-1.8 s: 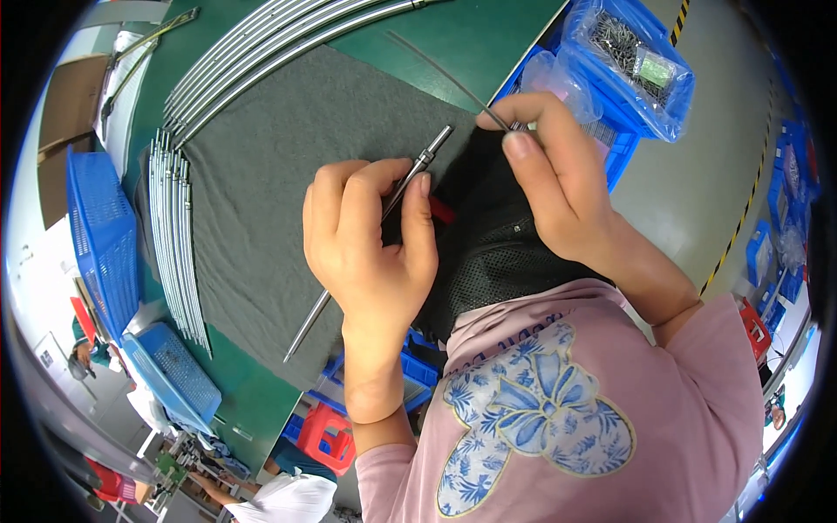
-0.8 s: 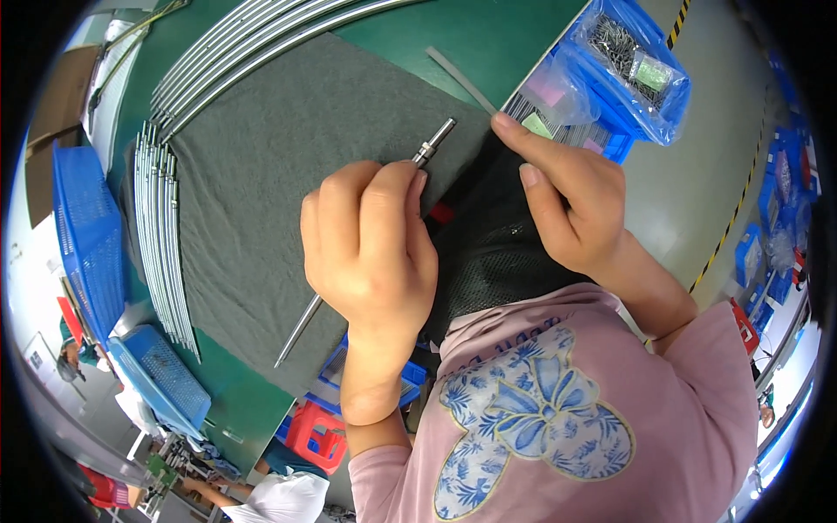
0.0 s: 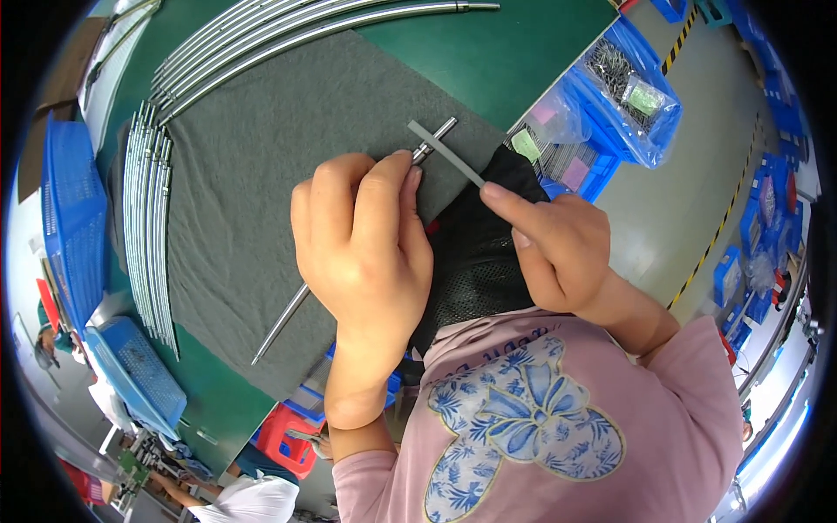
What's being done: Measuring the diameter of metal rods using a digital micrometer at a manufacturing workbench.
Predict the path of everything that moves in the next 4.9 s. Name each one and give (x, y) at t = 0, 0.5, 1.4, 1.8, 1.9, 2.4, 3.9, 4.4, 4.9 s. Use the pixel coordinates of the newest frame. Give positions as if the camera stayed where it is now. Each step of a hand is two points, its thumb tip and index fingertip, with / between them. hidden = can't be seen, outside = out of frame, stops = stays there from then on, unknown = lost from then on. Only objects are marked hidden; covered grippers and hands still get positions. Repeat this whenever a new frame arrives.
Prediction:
flat metal needle file: (471, 174) (474, 177) (469, 112) (477, 114) (506, 156) (446, 118) (454, 143) (487, 175) (459, 139)
steel rod with collar: (351, 235) (349, 241) (367, 258) (361, 251) (359, 252) (353, 254) stops
left hand: (405, 174)/(402, 160) (409, 178)/(406, 161) (455, 187)/(452, 160) (445, 175)/(446, 156) (440, 169)/(439, 154) (430, 195)/(426, 166) (416, 183)/(413, 170) stops
right hand: (526, 223)/(493, 188) (529, 229)/(493, 193) (525, 176)/(494, 141) (537, 188)/(499, 145) (548, 198)/(512, 160) (521, 190)/(482, 148) (512, 204)/(471, 165) (534, 231)/(496, 193) (514, 211)/(475, 167)

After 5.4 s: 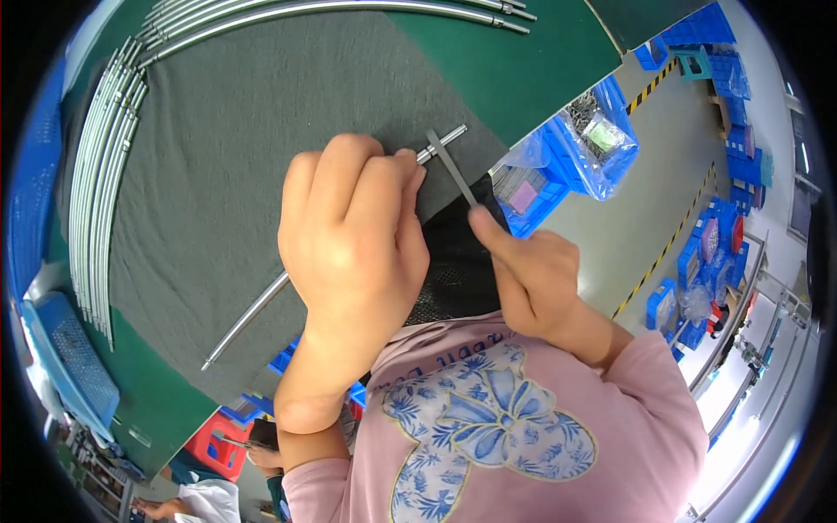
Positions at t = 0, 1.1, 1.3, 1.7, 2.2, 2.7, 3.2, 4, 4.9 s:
flat metal needle file: (464, 190) (456, 192) (415, 136) (429, 168) (507, 146) (471, 166) (556, 80) (586, 58) (255, 129)
steel rod with collar: (327, 238) (334, 229) (335, 232) (333, 227) (336, 230) (333, 235) (319, 273) (339, 11) hidden
left hand: (403, 178)/(406, 169) (390, 182)/(402, 159) (385, 178)/(399, 159) (383, 175)/(395, 163) (371, 175)/(381, 168) (385, 181)/(391, 169) (382, 176)/(393, 167) (472, 12)/outside (133, 280)/(141, 296)
right hand: (505, 250)/(480, 205) (499, 251)/(465, 207) (482, 226)/(447, 181) (482, 224)/(449, 185) (512, 187)/(516, 145) (442, 177)/(466, 176) (550, 128)/(557, 147) (577, 94)/(572, 111) (373, 59)/(367, 22)

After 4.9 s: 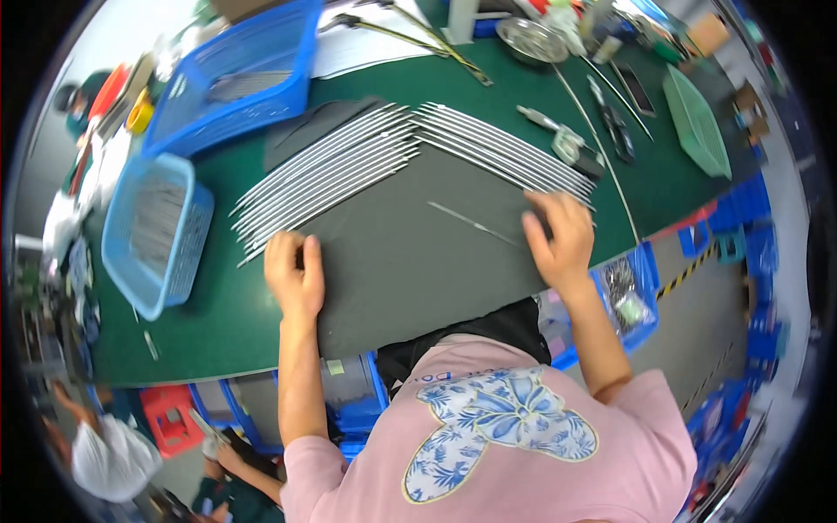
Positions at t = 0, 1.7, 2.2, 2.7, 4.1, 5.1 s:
gray-green digital micrometer: (566, 143) (566, 143) (566, 143) (566, 143) (579, 121) (622, 238)
steel rod with collar: hidden hidden hidden hidden (574, 177) (450, 248)

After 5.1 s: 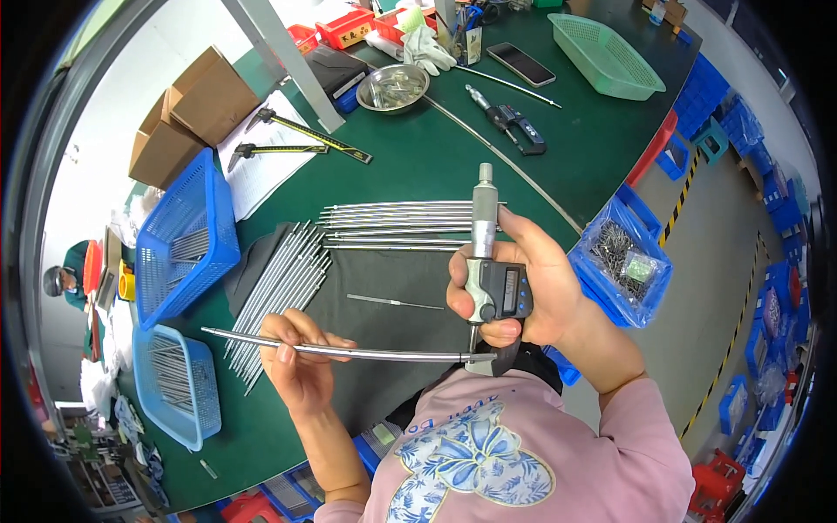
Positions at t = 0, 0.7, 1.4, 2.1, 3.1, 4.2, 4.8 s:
gray-green digital micrometer: (493, 280) (487, 289) (484, 294) (472, 299) (470, 303) (464, 311) (464, 310)
steel rod with collar: (351, 353) (350, 356) (348, 361) (348, 362) stops
left hand: (280, 346)/(289, 338) (288, 347)/(292, 343) (286, 353)/(290, 348) (305, 352)/(292, 344) (308, 352)/(294, 343) (294, 356)/(287, 347) (298, 353)/(291, 344)
right hand: (506, 201)/(456, 277) (500, 213)/(456, 290) (494, 219)/(458, 298) (490, 223)/(438, 308) (484, 229)/(437, 311) (483, 240)/(432, 314) (482, 243)/(433, 314)

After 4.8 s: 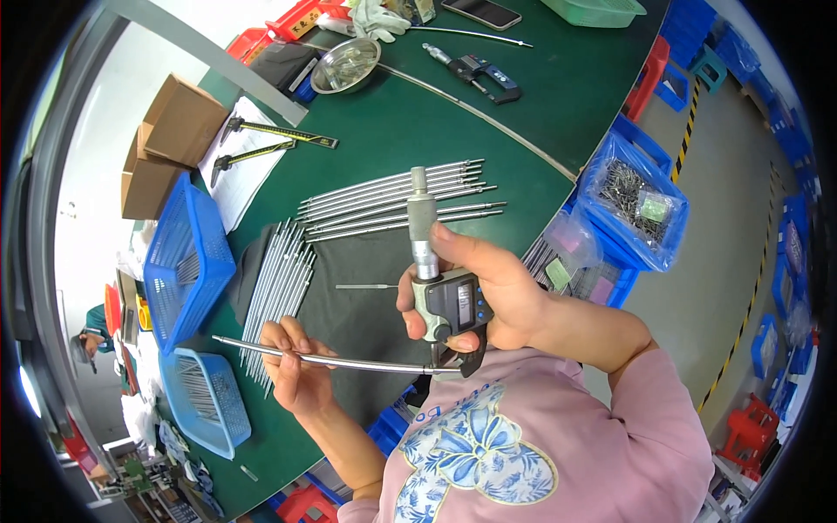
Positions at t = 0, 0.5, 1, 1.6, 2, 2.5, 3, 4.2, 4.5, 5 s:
gray-green digital micrometer: (441, 290) (452, 261) (461, 266) (453, 285) (452, 288) (454, 289) (455, 290) (445, 294) stops
steel rod with collar: (335, 362) (268, 370) (351, 363) (349, 368) (351, 366) (352, 364) (352, 365) (353, 370) stops
left hand: (286, 356)/(282, 347) (207, 360)/(223, 359) (374, 367)/(360, 343) (375, 375)/(362, 343) (378, 372)/(366, 343) stops
right hand: (439, 217)/(400, 302) (462, 187)/(417, 265) (460, 183)/(422, 268) (448, 204)/(413, 298) (453, 202)/(414, 300) (457, 202)/(415, 304) (460, 201)/(416, 305) (442, 222)/(408, 312) (446, 219)/(405, 309) (446, 226)/(415, 316)

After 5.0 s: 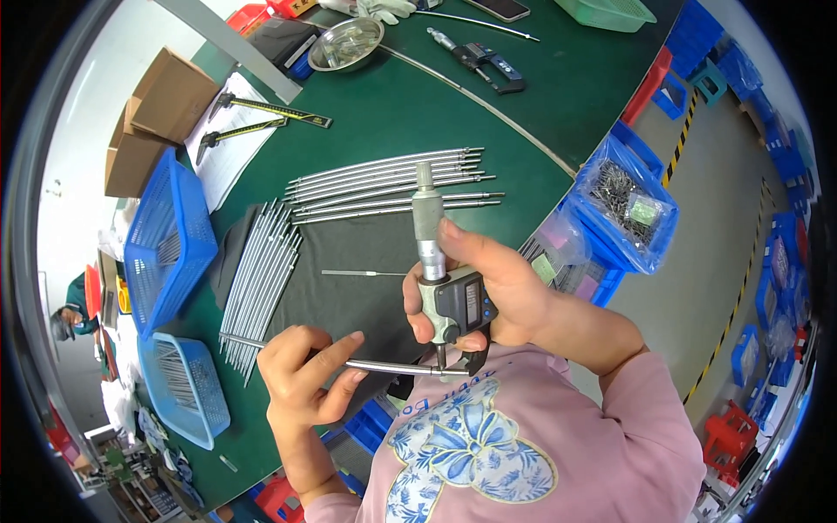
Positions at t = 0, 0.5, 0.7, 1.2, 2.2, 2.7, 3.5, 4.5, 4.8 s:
gray-green digital micrometer: (446, 288) (497, 235) (547, 233) (558, 238) (562, 242) (537, 262) (530, 273) (520, 274) (516, 277)
steel rod with collar: (344, 362) (216, 286) (156, 243) (162, 238) hidden hidden hidden hidden hidden
steel rod with collar: hidden hidden hidden hidden (405, 269) (390, 307) (391, 316) (387, 319) (387, 323)
left hand: (366, 370)/(356, 337) (236, 288)/(230, 274) (162, 244)/(163, 235) (179, 224)/(179, 214) (456, 287)/(480, 269) (437, 330)/(474, 311) (436, 340)/(475, 320) (426, 347)/(465, 324) (429, 344)/(463, 328)
right hand: (448, 210)/(409, 304) (519, 174)/(467, 226) (568, 184)/(524, 217) (585, 195)/(539, 215) (593, 187)/(537, 222) (558, 189)/(501, 249) (552, 196)/(492, 264) (539, 201)/(480, 276) (533, 205)/(473, 280)

